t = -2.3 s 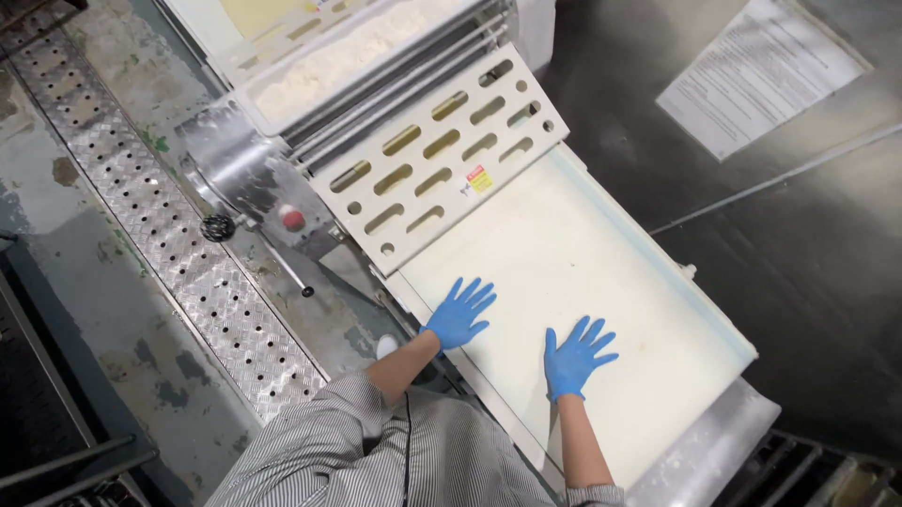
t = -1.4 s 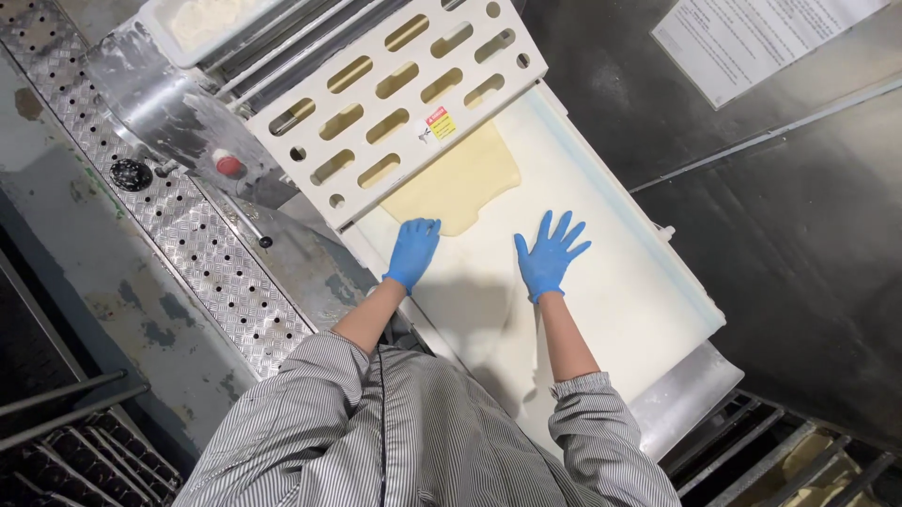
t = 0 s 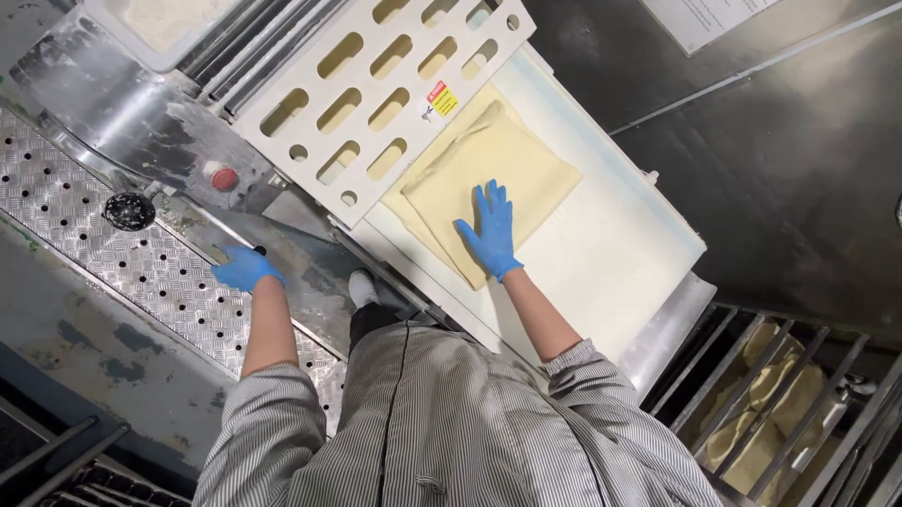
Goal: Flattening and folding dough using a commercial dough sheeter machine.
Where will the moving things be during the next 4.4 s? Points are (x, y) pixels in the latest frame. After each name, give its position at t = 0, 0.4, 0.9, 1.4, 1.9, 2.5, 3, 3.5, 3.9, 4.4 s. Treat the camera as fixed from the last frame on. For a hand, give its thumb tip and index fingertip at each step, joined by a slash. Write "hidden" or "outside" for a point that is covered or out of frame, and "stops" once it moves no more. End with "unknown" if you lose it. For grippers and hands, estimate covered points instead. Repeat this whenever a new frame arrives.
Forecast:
pale yellow dough sheet: (486, 190) (512, 213) (542, 231) (575, 245) (647, 299) (658, 312) (670, 309) (648, 308) stops
metal direction control bar with small black ball ends: (204, 215) (204, 218) (229, 223) stops
left hand: (228, 242)/(221, 253) (257, 230)/(248, 240) (317, 248)/(308, 249) (465, 168)/(448, 168) (620, 340)/(624, 337) (680, 298)/(681, 285) (690, 312)/(704, 310) (645, 290)/(642, 281) (669, 303)/(696, 308) (649, 295)/(659, 302)
right hand: (454, 218)/(476, 183) (482, 236)/(512, 209) (540, 277)/(572, 260) (552, 275)/(582, 260) (626, 372)/(606, 336) (616, 343)/(623, 340) (626, 348)/(628, 350) (644, 354)/(654, 354) (642, 344)/(631, 354) (634, 361)/(642, 350)

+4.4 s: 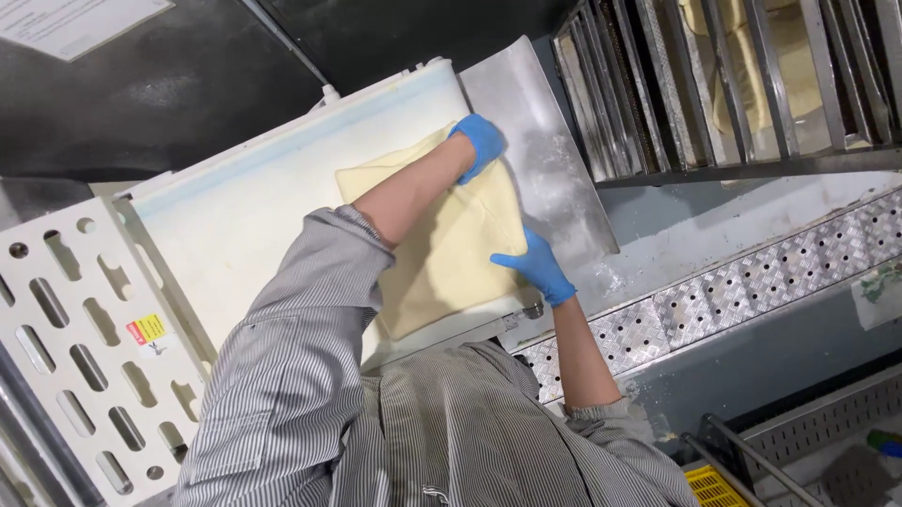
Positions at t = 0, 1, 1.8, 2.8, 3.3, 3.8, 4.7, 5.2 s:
pale yellow dough sheet: (437, 237) (254, 301) (172, 376) (172, 376) (202, 343) (140, 387) outside outside
left hand: (465, 164)/(482, 153) (309, 387)/(283, 357) outside outside outside outside (200, 502)/outside outside
right hand: (496, 260)/(502, 229) (366, 346)/(340, 336) outside (271, 295)/(267, 269) (224, 313)/(214, 266) (226, 271)/(227, 225) (245, 407)/(268, 374) (258, 392)/(277, 366)

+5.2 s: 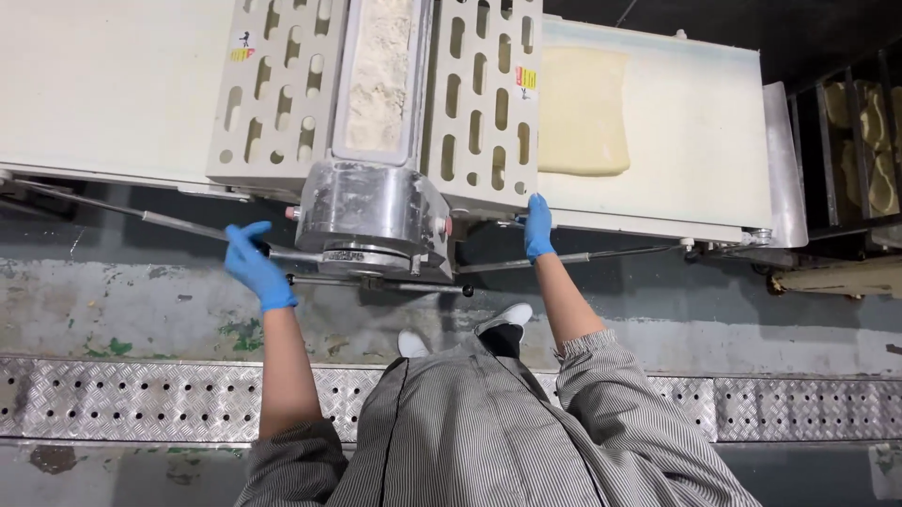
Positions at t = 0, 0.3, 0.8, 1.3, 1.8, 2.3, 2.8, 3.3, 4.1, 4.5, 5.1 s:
thickness lever with large worn black knob: (258, 249) (261, 244) (257, 248) (253, 251) (233, 252) (314, 253) (316, 254) (366, 257) (388, 260) stops
left hand: (227, 234)/(259, 228) (260, 222)/(273, 240) (255, 221)/(272, 241) (250, 221)/(268, 240) (219, 217)/(240, 236) (340, 220)/(348, 251) (340, 220)/(350, 252) (400, 234)/(399, 264) (432, 253)/(432, 243) stops
right hand: (532, 189)/(536, 188) (534, 189)/(540, 187) (520, 209)/(533, 197) (440, 291)/(443, 289) (432, 307)/(439, 282) (438, 315)/(437, 278) (440, 316)/(437, 278) (437, 305)/(444, 297) (448, 298)/(451, 295) stops

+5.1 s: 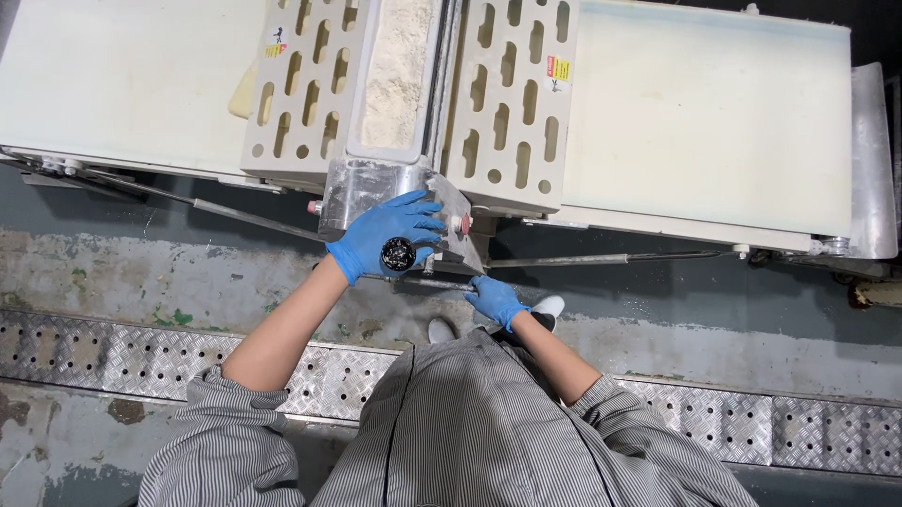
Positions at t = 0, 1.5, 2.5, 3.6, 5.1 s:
thickness lever with large worn black knob: (397, 255) (428, 262) (429, 262) (447, 264) (451, 261)
left hand: (436, 249)/(437, 241) (442, 275)/(442, 247) (439, 280)/(440, 247) (458, 259)/(439, 242) (458, 267)/(445, 247)
right hand: (467, 294)/(471, 290) (458, 308)/(464, 265) (460, 310)/(462, 273) (464, 293)/(473, 290) (465, 297)/(473, 285)

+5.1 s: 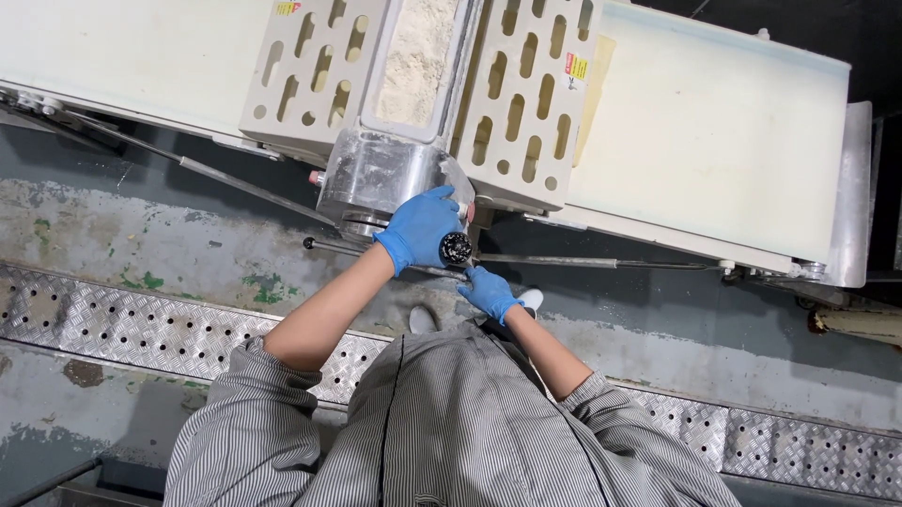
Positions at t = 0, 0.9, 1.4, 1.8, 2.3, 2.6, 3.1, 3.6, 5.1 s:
metal direction control bar with small black ball ends: (395, 261) (392, 259) (390, 258) (385, 260) (373, 257) stops
left hand: (462, 256)/(451, 235) (461, 262)/(452, 237) (463, 259)/(452, 235) (465, 252)/(452, 237) (470, 232)/(457, 229) (446, 250)/(451, 225) (443, 260)/(434, 217) (465, 242)/(459, 233) (467, 235)/(457, 233)

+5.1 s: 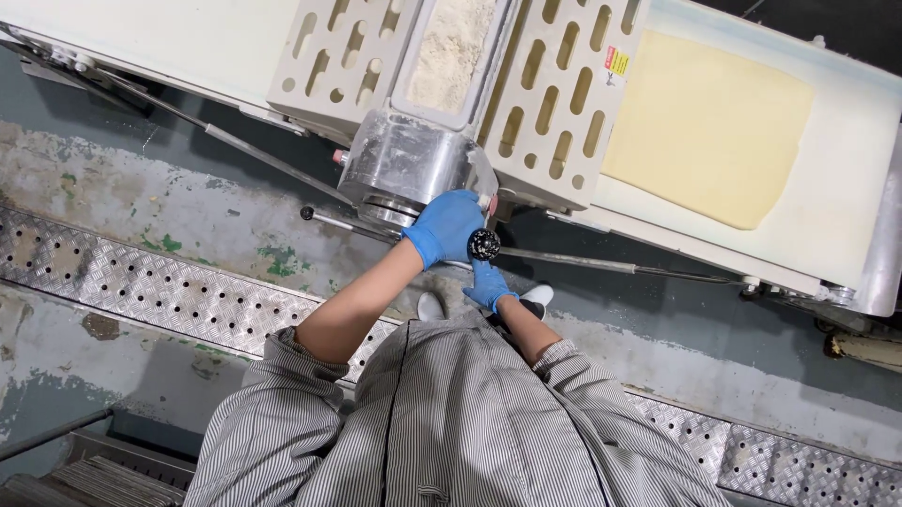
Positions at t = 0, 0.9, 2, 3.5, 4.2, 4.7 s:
right hand: (464, 288)/(472, 257) (472, 269)/(485, 271) stops

